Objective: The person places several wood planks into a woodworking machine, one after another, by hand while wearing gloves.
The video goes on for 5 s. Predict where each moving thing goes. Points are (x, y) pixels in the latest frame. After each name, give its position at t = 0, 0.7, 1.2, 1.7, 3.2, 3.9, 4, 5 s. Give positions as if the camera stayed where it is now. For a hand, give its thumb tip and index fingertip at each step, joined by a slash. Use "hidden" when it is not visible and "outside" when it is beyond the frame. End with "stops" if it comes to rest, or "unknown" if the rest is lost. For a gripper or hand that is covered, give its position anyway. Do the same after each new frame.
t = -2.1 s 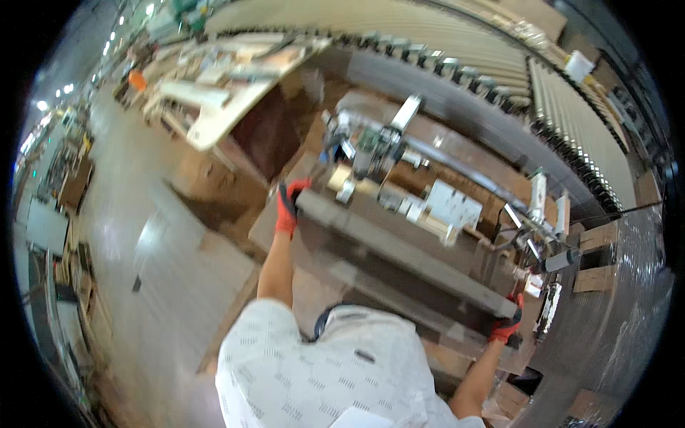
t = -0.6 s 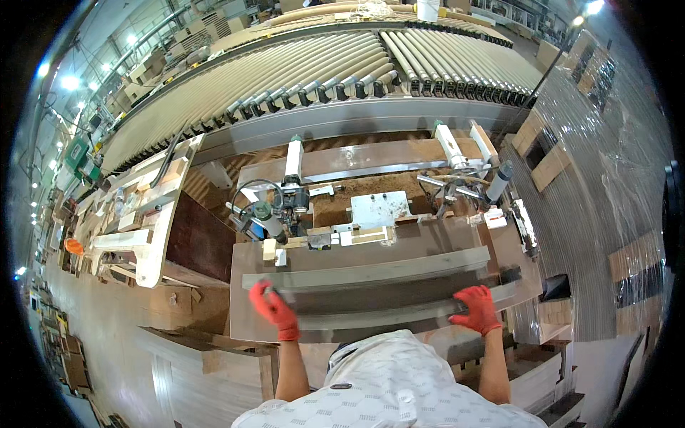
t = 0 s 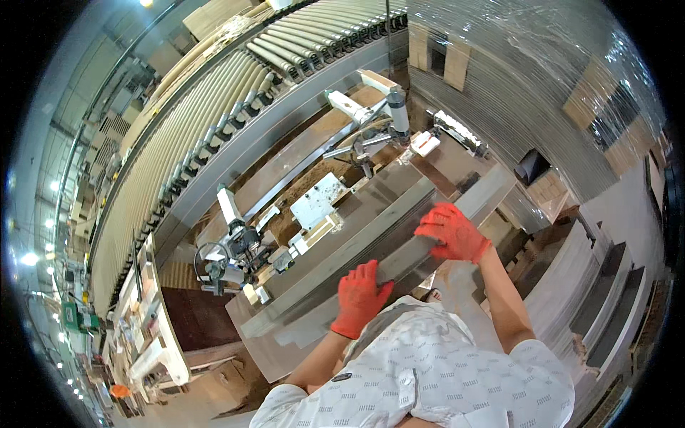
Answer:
grey wood plank: (394, 262) (334, 218) (339, 214) (342, 208) (326, 216) (324, 218) (332, 211) (332, 219)
left hand: (387, 285)/(375, 262) (329, 235)/(320, 221) (327, 237)/(322, 223) (331, 225)/(323, 214) (339, 220)/(322, 215) (342, 216)/(325, 211) (342, 214)/(326, 209) (343, 223)/(329, 215)
right hand: (432, 253)/(417, 233) (393, 274)/(390, 259) (442, 275)/(444, 262) (462, 274)/(466, 261) (341, 257)/(353, 246) (339, 256)/(353, 245) (343, 256)/(357, 244) (365, 261)/(350, 251)

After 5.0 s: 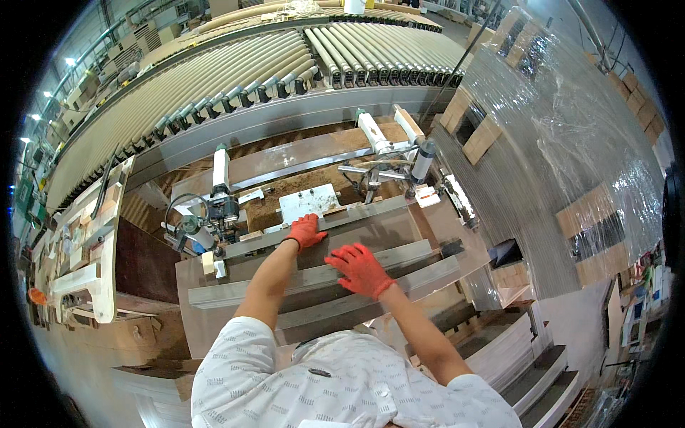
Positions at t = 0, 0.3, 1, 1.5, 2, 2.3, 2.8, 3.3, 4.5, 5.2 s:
grey wood plank: (315, 226) (318, 222) (341, 246) (323, 275) (325, 270) stops
grey wood plank: (340, 307) (340, 307) (340, 307) (340, 307) (355, 312) (335, 246) (311, 225) (312, 222) (314, 231) (310, 222)
left hand: (326, 234)/(315, 221) (319, 233)/(311, 222) (330, 258)/(329, 239) (309, 290)/(306, 268) (354, 321)/(351, 293) (333, 268)/(326, 243) (309, 241)/(305, 222) (304, 238)/(303, 224) (313, 236)/(307, 224) (318, 233)/(301, 219)
right hand: (341, 278)/(333, 263) (356, 308)/(356, 293) (359, 305)/(364, 288) (359, 311)/(364, 289) (371, 315)/(376, 293) (379, 274)/(390, 260) (379, 286)/(386, 275) (380, 283)/(386, 274) (384, 285)/(389, 277) (375, 286)/(379, 280)

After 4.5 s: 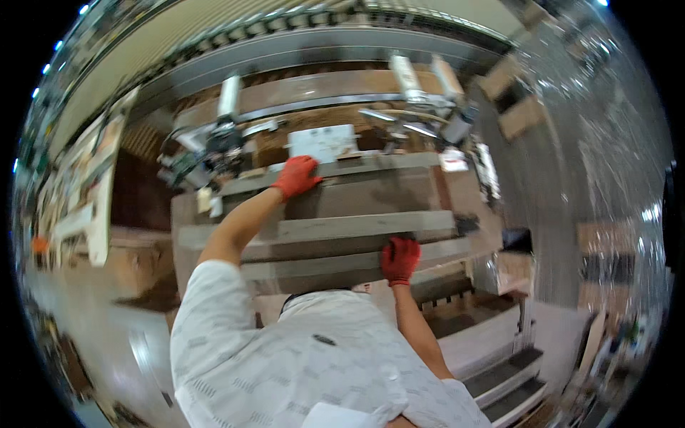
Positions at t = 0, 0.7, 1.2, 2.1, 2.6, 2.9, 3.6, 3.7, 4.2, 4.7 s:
grey wood plank: (323, 171) (323, 163) (325, 163) (324, 159) (322, 159) (323, 163) (325, 170) (330, 167) (328, 164) (377, 202)
left hand: (319, 179)/(316, 165) (326, 176)/(310, 158) (330, 176)/(313, 159) (347, 174)/(331, 157) (346, 171)/(330, 153) (347, 175)/(331, 156) (339, 179)/(329, 162) (331, 178)/(322, 164) (319, 179)/(319, 160) (348, 220)/(354, 193)

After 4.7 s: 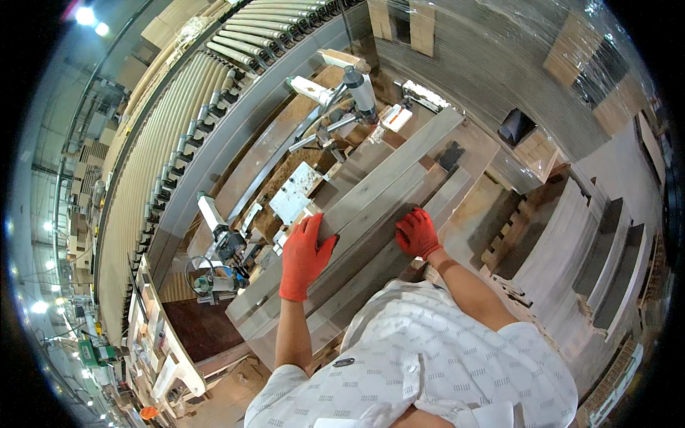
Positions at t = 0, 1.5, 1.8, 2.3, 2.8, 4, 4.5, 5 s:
grey wood plank: (347, 208) (342, 238) (342, 238) (342, 238) (342, 238) (342, 238) (342, 238) (333, 262)
grey wood plank: (372, 273) (327, 219) (316, 206) (314, 206) (314, 206) (317, 212) stops
left hand: (331, 239)/(319, 218) (324, 247)/(308, 230) (315, 227)/(303, 214) (310, 226)/(303, 213) (311, 221)/(302, 209) (323, 213)/(307, 214) stops
right hand: (398, 235)/(397, 225) (362, 239)/(363, 218) (393, 239)/(394, 227) (403, 215)/(405, 207) (405, 219)/(408, 211) (413, 220)/(420, 205) (377, 238)/(375, 217) (347, 261)/(323, 247)

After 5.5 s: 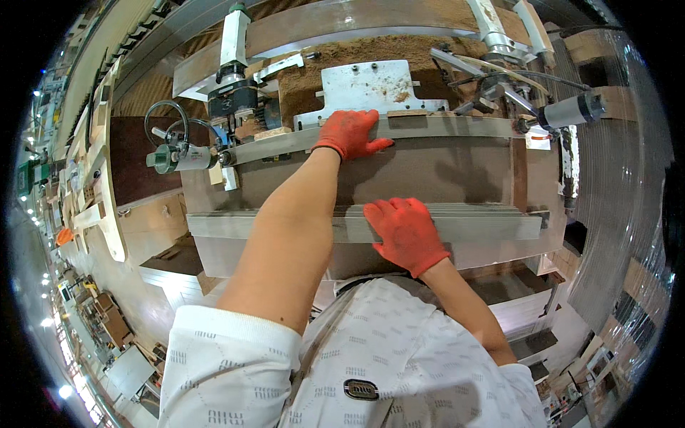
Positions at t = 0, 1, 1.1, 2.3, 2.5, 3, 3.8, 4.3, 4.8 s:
stack of grey wood planks: (361, 224) (361, 224) (361, 224) (389, 220) (365, 218) (321, 221) (322, 201) (319, 201) (332, 195)
grey wood plank: (362, 229) (418, 203) (418, 203) hidden hidden hidden hidden hidden hidden
grey wood plank: (366, 129) (388, 118) (387, 118) (393, 208) (366, 210) (322, 205) (325, 186) (322, 183) (335, 178)
left hand: (389, 143)/(367, 125) (378, 134)/(368, 112) (377, 134)/(368, 112) (332, 247)/(330, 210) (262, 239)/(252, 208) (168, 221)/(180, 201) (196, 212)/(194, 193) (201, 214)/(193, 191) (185, 216)/(201, 199)
right hand: (377, 242)/(373, 214) (372, 227)/(373, 205) (371, 227)/(372, 205) (541, 199)/(545, 191) (537, 196)/(537, 181) (544, 195)/(532, 177) (546, 191)/(527, 177) (550, 197)/(530, 181) (551, 197)/(545, 179)

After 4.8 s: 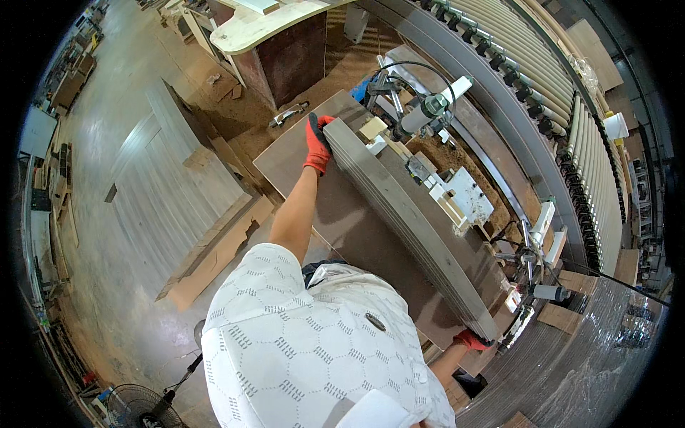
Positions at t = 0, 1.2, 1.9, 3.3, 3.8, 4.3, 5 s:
stack of grey wood planks: (414, 226) (415, 231) (428, 254) (391, 266) (389, 238) (393, 232) (340, 222)
grey wood plank: (422, 219) (420, 227) (431, 253) (392, 266) (396, 238) (402, 231) hidden
left hand: (310, 112)/(335, 122) (326, 113)/(342, 116) (314, 108)/(326, 117) (395, 126)/(396, 126) (378, 195)/(349, 187) (384, 206)/(356, 195) (363, 181)/(316, 163)
right hand: (494, 341)/(496, 330) (492, 336)/(495, 329) (486, 328)/(486, 317) (410, 344)/(431, 338) (430, 352)/(446, 336) (454, 344)/(439, 334) (352, 335)/(374, 312)

